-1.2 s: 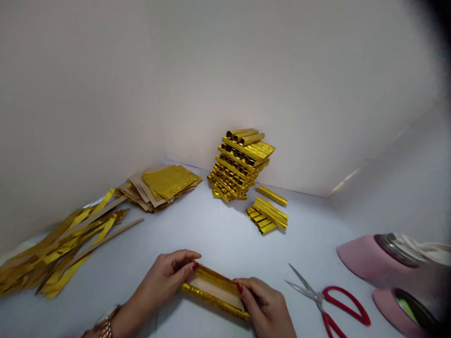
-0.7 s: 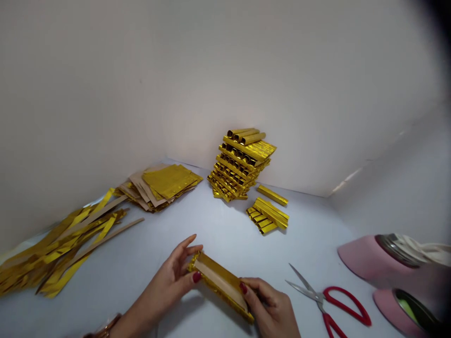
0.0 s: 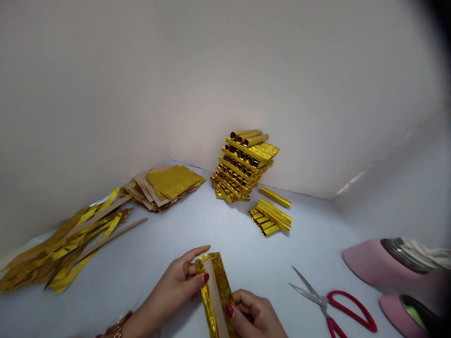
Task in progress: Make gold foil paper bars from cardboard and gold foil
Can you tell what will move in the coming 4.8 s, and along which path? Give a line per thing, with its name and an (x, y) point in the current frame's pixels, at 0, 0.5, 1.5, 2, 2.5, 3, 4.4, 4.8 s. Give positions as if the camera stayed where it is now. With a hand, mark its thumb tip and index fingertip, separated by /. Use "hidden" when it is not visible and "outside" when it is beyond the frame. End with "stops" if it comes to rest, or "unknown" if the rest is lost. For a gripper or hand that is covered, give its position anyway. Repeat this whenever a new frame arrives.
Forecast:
folded gold foil paper: (216, 298) (211, 303) (233, 337) (226, 306) (214, 294) (216, 303) (214, 295) (212, 306)
left hand: (213, 269)/(211, 248) (211, 264)/(215, 250) (229, 307)/(246, 272) (209, 287)/(214, 263) (195, 276)/(206, 275) (208, 322)/(212, 317) (192, 312)/(206, 306) (188, 332)/(197, 328)
right hand: (225, 307)/(224, 319) (221, 313)/(215, 320) (235, 299)/(235, 302) (254, 276)/(254, 286) (245, 283)/(246, 296) (248, 296)/(246, 286) (245, 306)/(240, 300) (247, 321)/(239, 322)

